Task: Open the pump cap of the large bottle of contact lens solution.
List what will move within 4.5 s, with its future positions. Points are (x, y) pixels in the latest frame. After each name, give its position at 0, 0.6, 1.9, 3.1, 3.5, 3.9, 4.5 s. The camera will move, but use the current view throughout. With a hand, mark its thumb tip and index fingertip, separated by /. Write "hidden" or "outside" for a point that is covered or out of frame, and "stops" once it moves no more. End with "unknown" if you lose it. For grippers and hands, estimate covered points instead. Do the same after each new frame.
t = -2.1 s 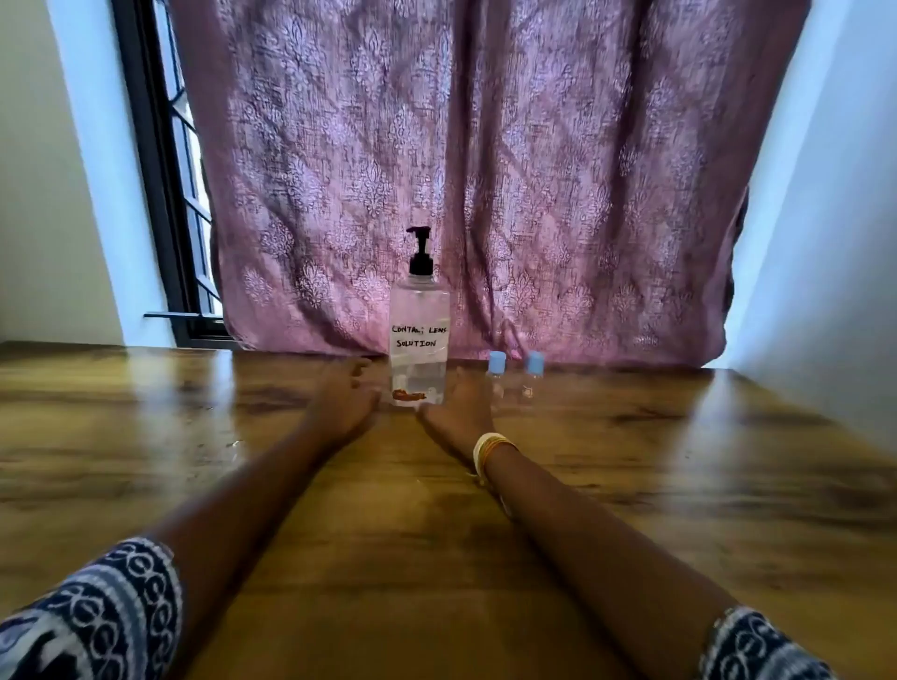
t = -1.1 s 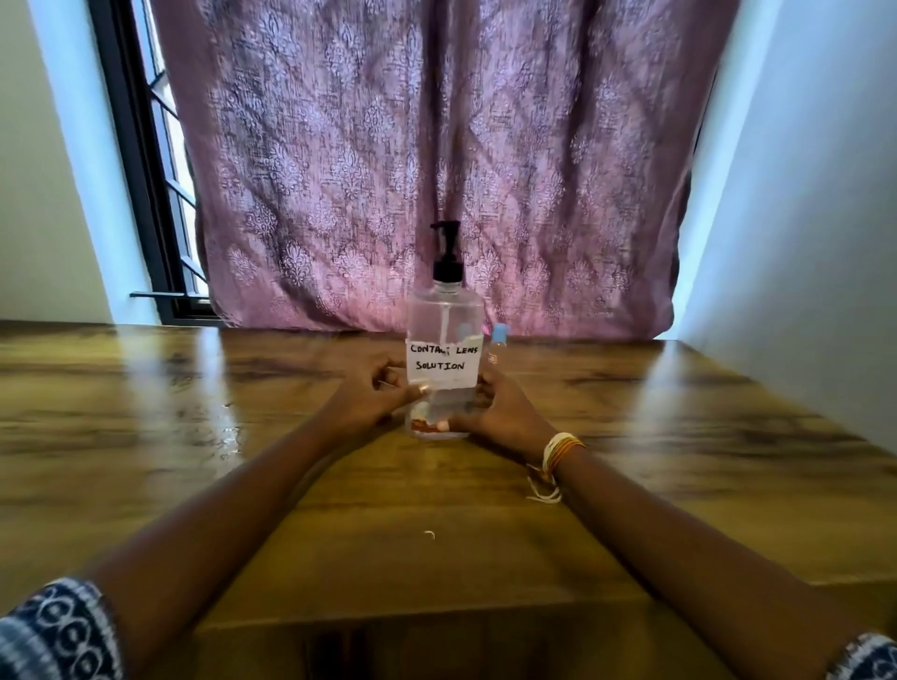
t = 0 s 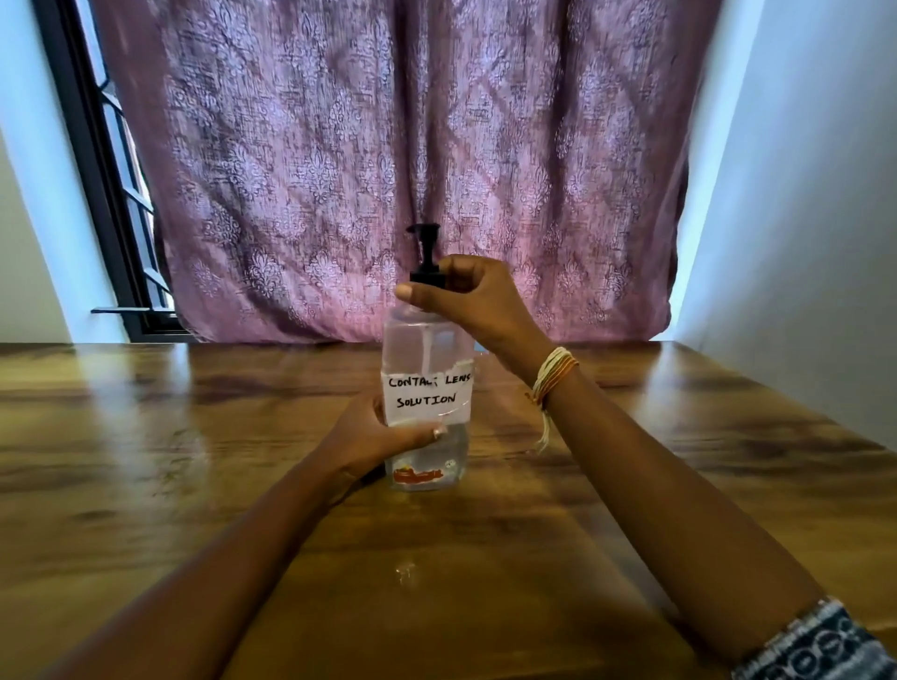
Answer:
black pump cap with tube: (428, 262) (438, 271) (438, 268) (438, 264) (438, 262) (437, 263) (572, 86)
left hand: (445, 446)/(436, 400) (440, 465)/(437, 408) (443, 453)/(441, 397) (442, 448)/(441, 395) (444, 437)/(442, 392) (445, 307)/(431, 281) (447, 314)/(449, 318)
right hand: (404, 292)/(415, 290) (428, 306)/(409, 283) (439, 289)/(430, 252) (432, 288)/(442, 243) (428, 297)/(431, 262) (438, 285)/(432, 254) (551, 95)/(558, 95)

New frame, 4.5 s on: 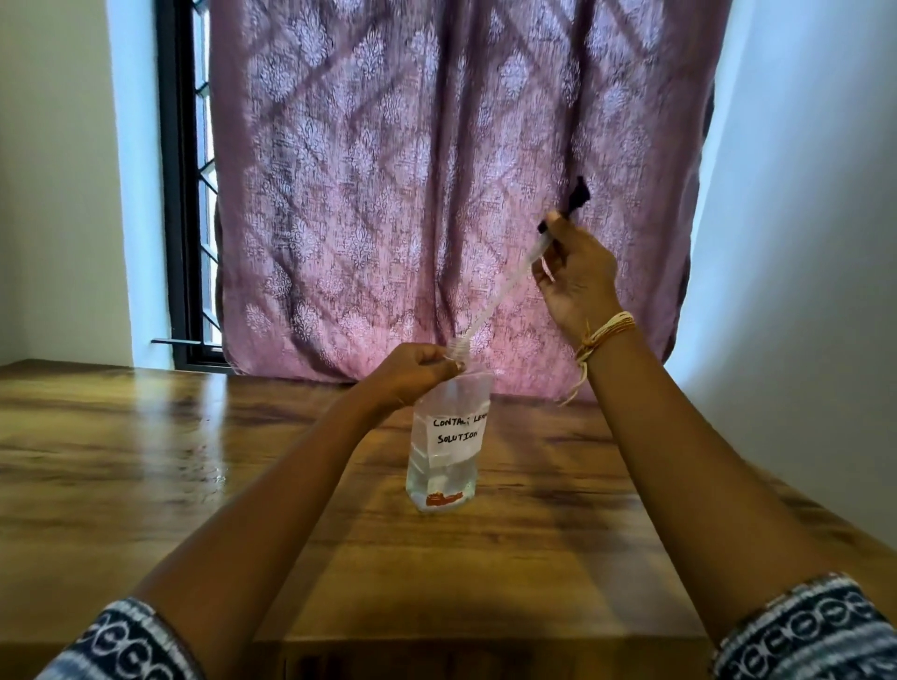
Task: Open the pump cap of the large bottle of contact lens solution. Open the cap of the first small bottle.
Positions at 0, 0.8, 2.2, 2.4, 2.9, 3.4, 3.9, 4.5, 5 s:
large clear labeled solution bottle: (450, 432) (451, 431) (602, 436) stops
black pump cap with tube: (558, 216) (583, 411) (666, 505) stops
small clear bottle: hidden hidden (452, 416) (452, 416) (452, 416) (428, 420) (435, 452) (443, 465) (444, 468)
small light blue cap: hidden hidden (454, 391) (454, 391) (454, 391) (431, 397) (436, 424) (446, 431) (446, 433)
left hand: (461, 365)/(462, 368) (458, 470)/(418, 400) (586, 507)/(555, 443) (516, 479)/(509, 445) (413, 456)/(414, 442) (412, 435)/(409, 425) (447, 454)/(442, 443) (450, 465)/(452, 460) (450, 470)/(457, 457)
right hand: (543, 222)/(547, 223) (563, 415)/(582, 406) (714, 484)/(706, 481) (632, 462)/(629, 471) (457, 441)/(461, 415) (424, 421)/(432, 422) (452, 449)/(447, 439) (430, 438)/(437, 427) (444, 441)/(439, 406)

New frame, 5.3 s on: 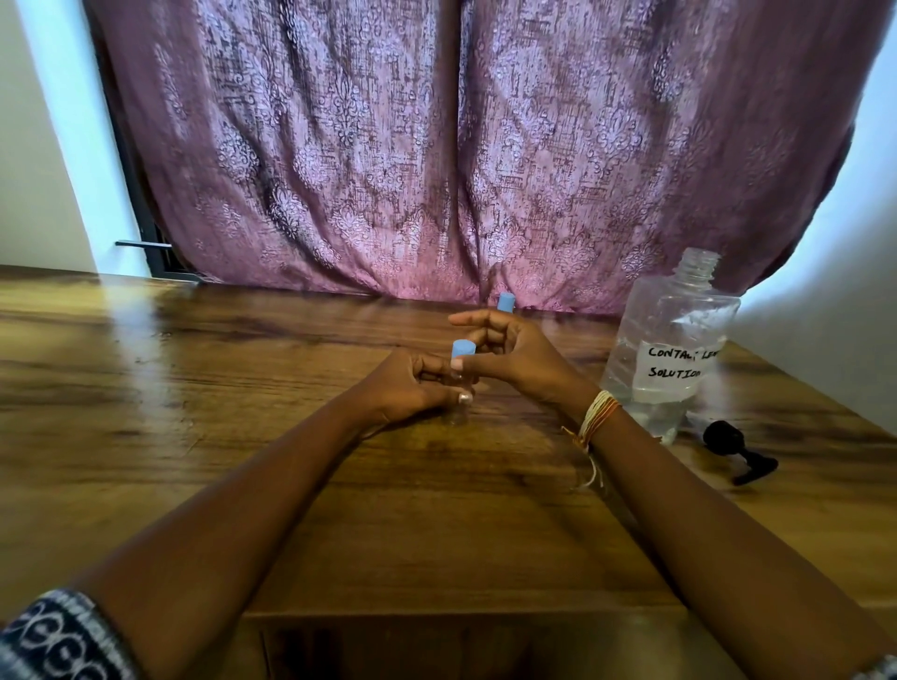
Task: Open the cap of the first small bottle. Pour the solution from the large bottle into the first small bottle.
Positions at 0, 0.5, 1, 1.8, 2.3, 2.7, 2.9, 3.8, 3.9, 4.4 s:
large clear labeled solution bottle: (670, 353) (670, 353) (670, 353) (670, 353) (658, 363) (642, 361) (611, 354) (558, 346) (558, 346) (560, 339)
small clear bottle: (460, 394) (460, 393) (457, 389) (462, 379) (478, 385) (473, 387) (473, 387) (474, 393) stops
small light blue cap: (464, 352) (463, 351) (468, 331) (497, 375) stops
left hand: (467, 398)/(475, 382) (466, 396)/(473, 382) (465, 395)/(471, 377) (466, 395)/(464, 372) (478, 401)/(480, 379) (475, 402)/(473, 383) (477, 389)/(473, 383) (479, 375)/(484, 363) stops
right hand: (458, 367)/(448, 323) (454, 370)/(444, 317) (465, 340)/(469, 316) (491, 398)/(517, 354) (684, 316)/(719, 291) (634, 306)/(660, 282) (590, 296)/(634, 277) (500, 362)/(506, 319) (499, 362)/(505, 319) (496, 364)/(498, 324)

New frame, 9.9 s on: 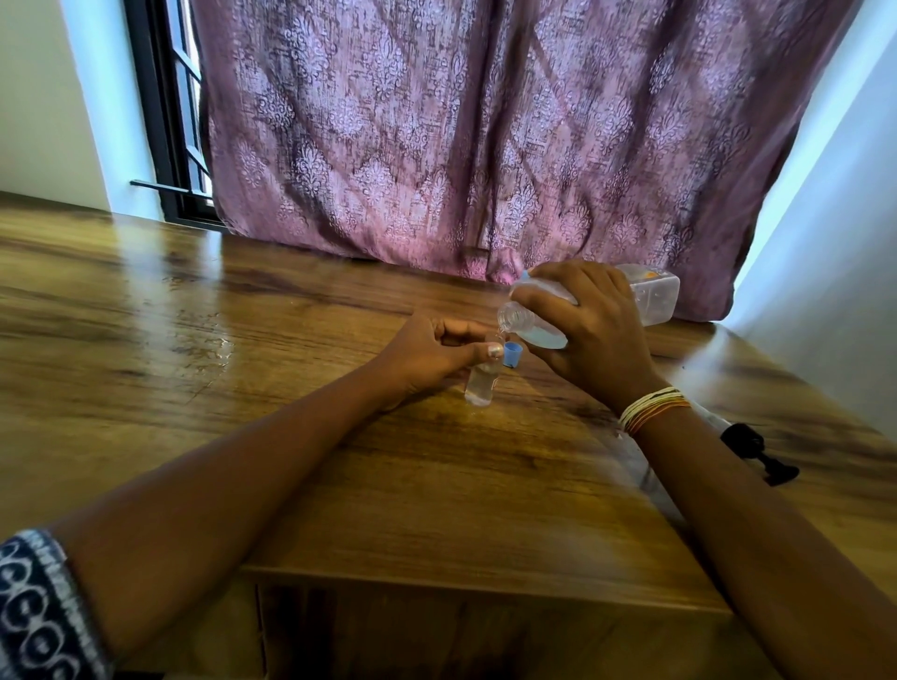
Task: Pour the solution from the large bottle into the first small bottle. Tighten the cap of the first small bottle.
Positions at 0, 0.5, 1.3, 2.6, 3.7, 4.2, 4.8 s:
small light blue cap: (512, 355) (512, 355) (512, 355) (512, 355) (532, 309) (496, 328) (492, 326)
left hand: (492, 352)/(498, 340) (493, 351)/(499, 340) (494, 352)/(498, 339) (494, 354)/(504, 338) (492, 362)/(496, 347) (493, 365)/(497, 348) (485, 370)/(493, 354)
right hand: (518, 319)/(523, 292) (518, 319)/(525, 291) (515, 321)/(521, 292) (585, 250)/(627, 224) (519, 318)/(508, 303) (496, 336)/(488, 304) (498, 332)/(488, 306)

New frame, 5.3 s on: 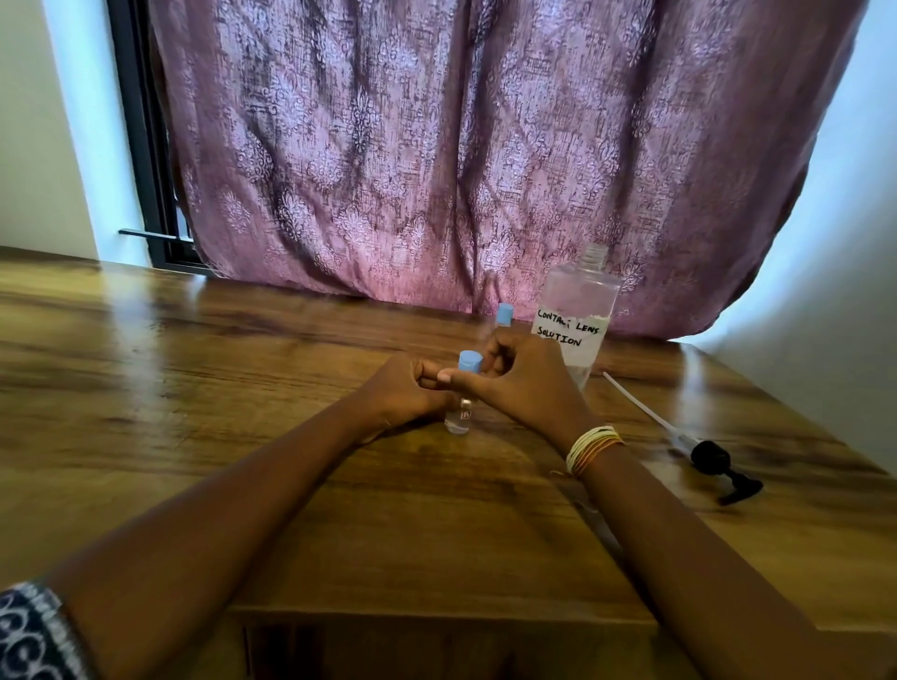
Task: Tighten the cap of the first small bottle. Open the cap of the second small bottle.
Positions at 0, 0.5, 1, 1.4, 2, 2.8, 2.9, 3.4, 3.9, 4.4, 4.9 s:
small clear bottle: (461, 405) (462, 406) (463, 406) (462, 407) (458, 398) (396, 338) stops
small light blue cap: (469, 362) (471, 363) (473, 364) (469, 369) (464, 362) (399, 309) stops
small clear bottle: (496, 340) (496, 340) (496, 340) (496, 340) (496, 340) (496, 340) (496, 340) (494, 337) (442, 377) (450, 382) (451, 386)
small light blue cap: (505, 314) (505, 314) (505, 314) (505, 314) (505, 314) (505, 314) (505, 314) (499, 310) (449, 345) (456, 353) (456, 354)
left hand: (461, 403)/(470, 392) (466, 405)/(473, 394) (468, 406)/(474, 390) (468, 405)/(473, 388) (466, 395)/(468, 378) (379, 364)/(384, 354) (378, 367)/(387, 355) (395, 366)/(406, 364) (433, 363)/(435, 351) (456, 384)/(460, 368) (464, 391)/(464, 387)
right hand: (444, 373)/(475, 358) (447, 376)/(457, 343) (457, 375)/(458, 332) (472, 377)/(459, 340) (448, 420)/(455, 369) (394, 357)/(406, 336) (413, 354)/(425, 330) (474, 334)/(506, 323) (438, 382)/(442, 367) (462, 357)/(462, 338) (441, 357)/(450, 347)

